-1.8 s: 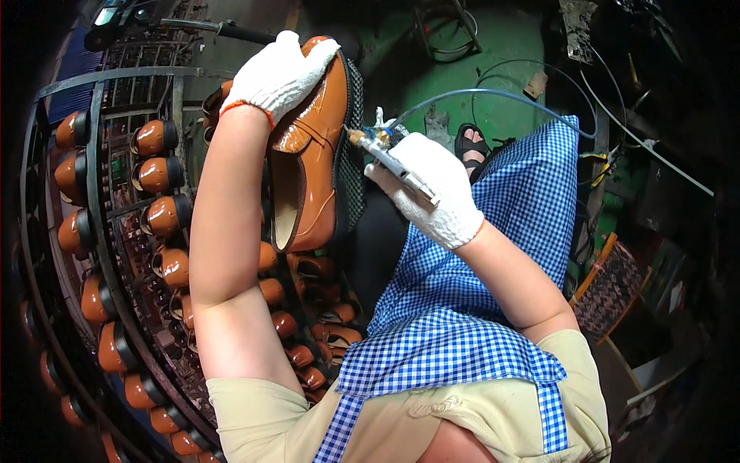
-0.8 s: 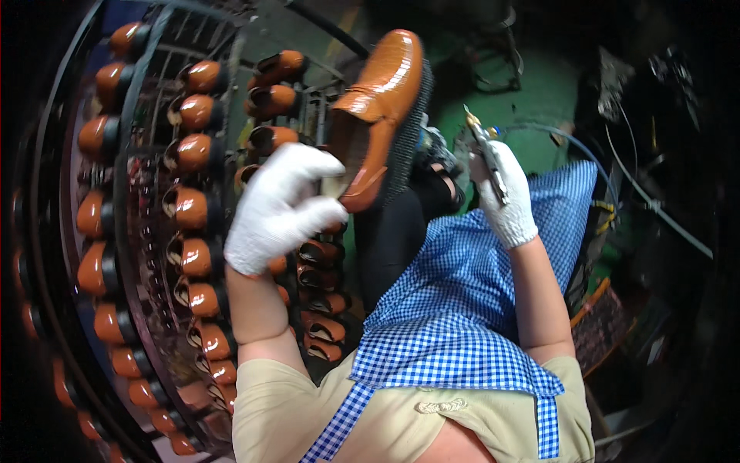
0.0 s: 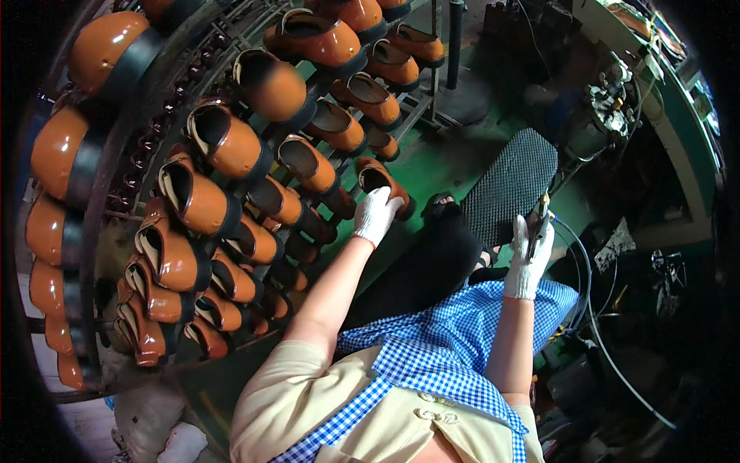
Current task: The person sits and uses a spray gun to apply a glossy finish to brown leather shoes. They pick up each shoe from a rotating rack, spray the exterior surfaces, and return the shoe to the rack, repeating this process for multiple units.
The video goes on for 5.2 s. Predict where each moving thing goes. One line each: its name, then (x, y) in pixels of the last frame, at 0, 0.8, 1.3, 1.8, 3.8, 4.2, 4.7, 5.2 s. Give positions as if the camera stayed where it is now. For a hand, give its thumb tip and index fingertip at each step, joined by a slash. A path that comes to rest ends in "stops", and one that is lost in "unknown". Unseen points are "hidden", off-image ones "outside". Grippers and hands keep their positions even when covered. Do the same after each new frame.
metal spray gun: (538, 228) (539, 253) (530, 231) (494, 246) (546, 312) (582, 247) (561, 225) (532, 245)
black mesh turntable: (511, 188) (511, 188) (511, 188) (511, 188) (552, 188) (556, 214) (537, 196) (558, 196)
brown leather shoe: (383, 185) (374, 176) (368, 170) stops
brown leather shoe: (382, 142) (390, 164) (509, 161) (544, 185) (602, 227) (579, 199) (517, 176) (491, 162)
left hand: (400, 200)/(389, 199) (397, 172)/(388, 171) (449, 256)/(437, 239) (441, 243)/(482, 228) (545, 247)/(589, 238) (592, 182)/(592, 163) (578, 130)/(557, 101) (403, 185)/(422, 151)
right hand: (517, 217)/(528, 219) (518, 254)/(532, 248) (514, 229)/(523, 225) (486, 250)/(497, 246) (534, 302)/(538, 303) (572, 238)/(573, 237) (550, 213)/(552, 213) (520, 238)/(531, 228)

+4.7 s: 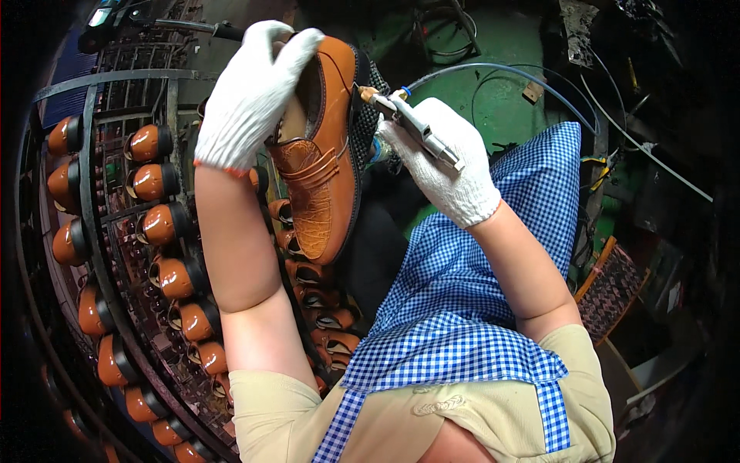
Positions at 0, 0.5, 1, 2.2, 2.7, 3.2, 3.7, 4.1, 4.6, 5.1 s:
metal spray gun: (414, 125) (405, 177) (425, 203) (498, 185) (456, 101) (408, 137) (392, 193) (382, 243) (472, 144) (441, 108)
black mesh turntable: (365, 127) (379, 104) (352, 112) hidden (394, 125) (362, 140) (359, 131) (354, 126) (320, 175) (320, 175)
brown leather shoe: (318, 150) (319, 140) (317, 149) (325, 139) (341, 113) (307, 153) (307, 151) (307, 149) (296, 155) (284, 241)
left hand: (309, 39)/(284, 39) (284, 236)/(269, 204) (323, 256)/(322, 234) (402, 164)/(397, 104) (381, 67)/(342, 56) (340, 49)/(292, 51) (324, 47)/(277, 45) (308, 46)/(264, 49) (279, 224)/(262, 200) (306, 295)/(298, 276)
right hand: (382, 136)/(391, 127) (384, 186)/(383, 167) (400, 218)/(407, 202) (468, 193)/(474, 183) (422, 109)/(434, 108) (382, 148)/(394, 142) (372, 201)/(370, 177) (370, 247)/(377, 235) (459, 154)/(459, 136) (421, 123)/(427, 100)

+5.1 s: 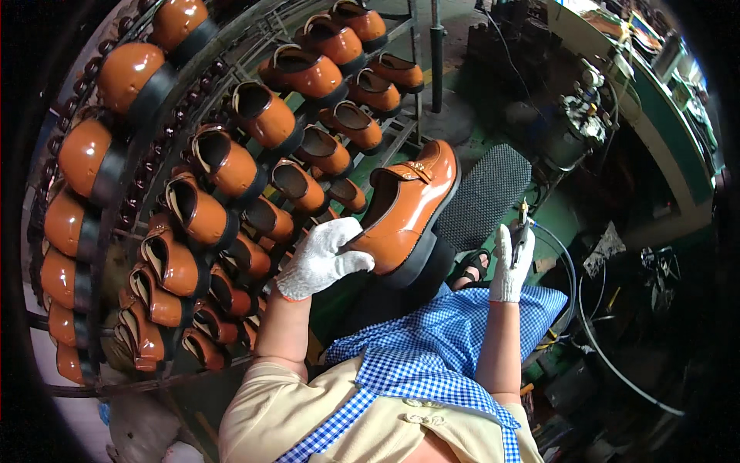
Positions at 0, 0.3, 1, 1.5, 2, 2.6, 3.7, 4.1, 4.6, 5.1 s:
metal spray gun: (519, 231) (525, 234) (533, 266) (511, 281) (507, 255) (481, 264) (501, 301) (504, 329) (552, 298) (528, 227)
black mesh turntable: (483, 197) (483, 197) (483, 197) (483, 197) (483, 197) (483, 197) (501, 232) (510, 243) (495, 229) (483, 217)
brown leather shoe: (405, 208) (402, 185) hidden hidden hidden hidden hidden hidden hidden hidden
brown leather shoe: (398, 72) (398, 72) (398, 72) (387, 87) (466, 145) (502, 198) (494, 200) (505, 204) (502, 190) (462, 189)
left hand: (379, 259)/(372, 240) (410, 204)/(406, 203) (417, 187)/(412, 166) (424, 102)/(408, 96) (432, 224)/(431, 199) (426, 276)/(457, 268) (420, 263)/(454, 264) (447, 266)/(492, 264) (546, 229)/(565, 205) (547, 144)/(524, 113)
right hand: (503, 229)/(514, 220) (504, 234)/(521, 223) (510, 269)/(530, 256) (488, 285)/(509, 263) (491, 258)/(501, 248) (470, 273)/(482, 269) (483, 300)/(490, 291) (487, 326)/(492, 324) (538, 288)/(539, 287) (513, 223)/(516, 228)

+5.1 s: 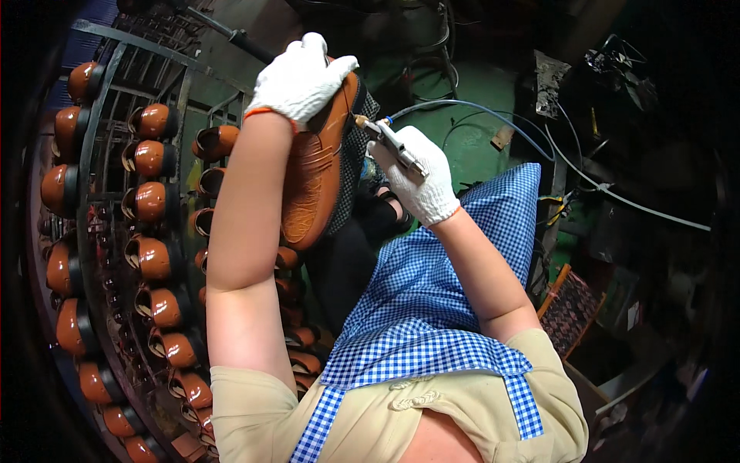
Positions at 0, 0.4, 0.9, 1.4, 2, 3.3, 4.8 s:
metal spray gun: (391, 141) (386, 195) (411, 229) (456, 240) (457, 149) (384, 205) (418, 173)
black mesh turntable: (353, 162) (355, 148) (354, 147) (361, 141) (397, 140) (344, 177) (356, 150)
brown leather shoe: (318, 156) (314, 153) (318, 158) (329, 161) (328, 140) (322, 148) (228, 95)
left hand: (347, 59)/(313, 52) (263, 207)/(260, 179) (318, 250)/(323, 226) (365, 221)/(390, 183) (404, 118)/(377, 97) (354, 65)/(316, 61) (257, 88)/(255, 94)
right hand: (370, 152)/(381, 151) (372, 202)/(376, 193) (393, 242)/(399, 230) (435, 252)/(443, 244) (435, 155)/(440, 151) (367, 212)/(371, 197) (392, 189)/(407, 169)

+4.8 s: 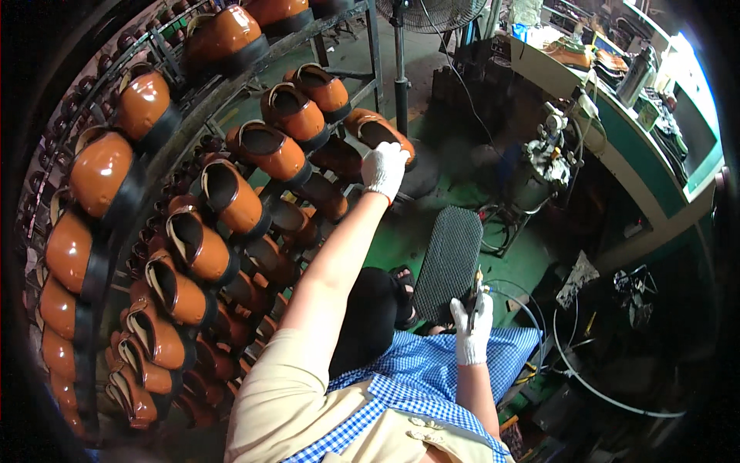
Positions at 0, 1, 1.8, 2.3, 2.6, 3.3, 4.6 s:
metal spray gun: (475, 301) (479, 296) (441, 310) (462, 330) (455, 325) (475, 357) (468, 308)
black mesh turntable: (450, 264) (450, 264) (450, 264) (450, 264) (456, 254) (467, 268) (487, 256)
brown leather shoe: (379, 135) (360, 132) stops
brown leather shoe: (338, 156) (363, 179) (459, 259) (452, 254) (452, 255) (471, 268) (438, 249)
left hand: (404, 152)/(396, 153) (377, 194)/(368, 193) (398, 312)/(422, 307) (386, 308)/(411, 301) (387, 305)/(415, 302) (436, 313)/(467, 308) (419, 227)/(416, 206)
right hand: (451, 301)/(468, 293) (467, 296)/(471, 286) (431, 315)/(441, 306) (448, 333)/(454, 324) (443, 328)/(449, 323) (461, 354)/(466, 351) (456, 308)/(462, 304)

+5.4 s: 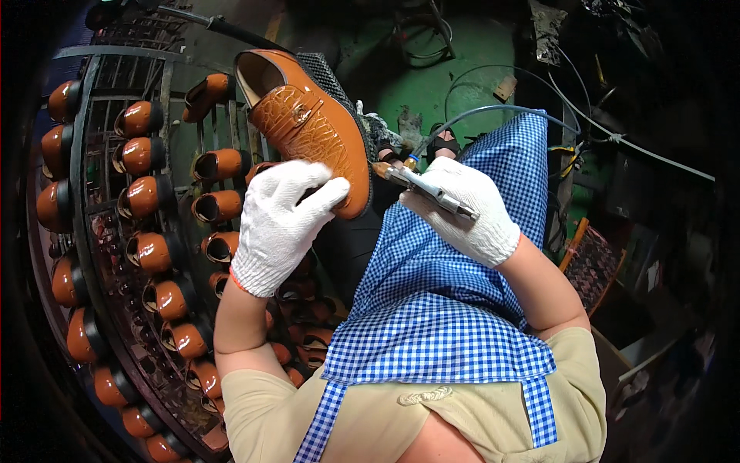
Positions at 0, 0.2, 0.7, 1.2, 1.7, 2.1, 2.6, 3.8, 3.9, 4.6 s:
metal spray gun: (425, 188) (444, 198) (477, 176) (411, 81) (381, 118) (370, 167) (404, 160) (418, 125) (421, 122) (412, 122)
black mesh turntable: (332, 90) (328, 88) (344, 93) (358, 98) (339, 125) (339, 105) (340, 116) stops
brown leather shoe: (304, 130) (304, 127) (324, 111) (312, 109) (300, 119) (298, 120) (298, 116) (198, 128) (187, 134) (187, 134)
brown leather shoe: (221, 164) (221, 164) (221, 164) (221, 164) (221, 164) (221, 164) (221, 164) (221, 164) (221, 164) (258, 122)
left hand: (320, 216)/(341, 183) (334, 203)/(364, 164) (383, 149)/(387, 93) (362, 36)/(323, 31) (334, 31)/(287, 28) (332, 28)/(286, 21) (294, 24)/(278, 27) (236, 104)/(223, 102) (229, 124)/(213, 129) (305, 186)/(289, 179)
right hand: (405, 202)/(412, 189) (421, 210)/(431, 201) (453, 181)/(457, 168) (384, 85)/(397, 87) (359, 127)/(374, 124) (349, 175)/(347, 152) (388, 173)/(394, 154) (398, 142)/(411, 124) (403, 136)/(413, 123) (392, 135)/(396, 112)

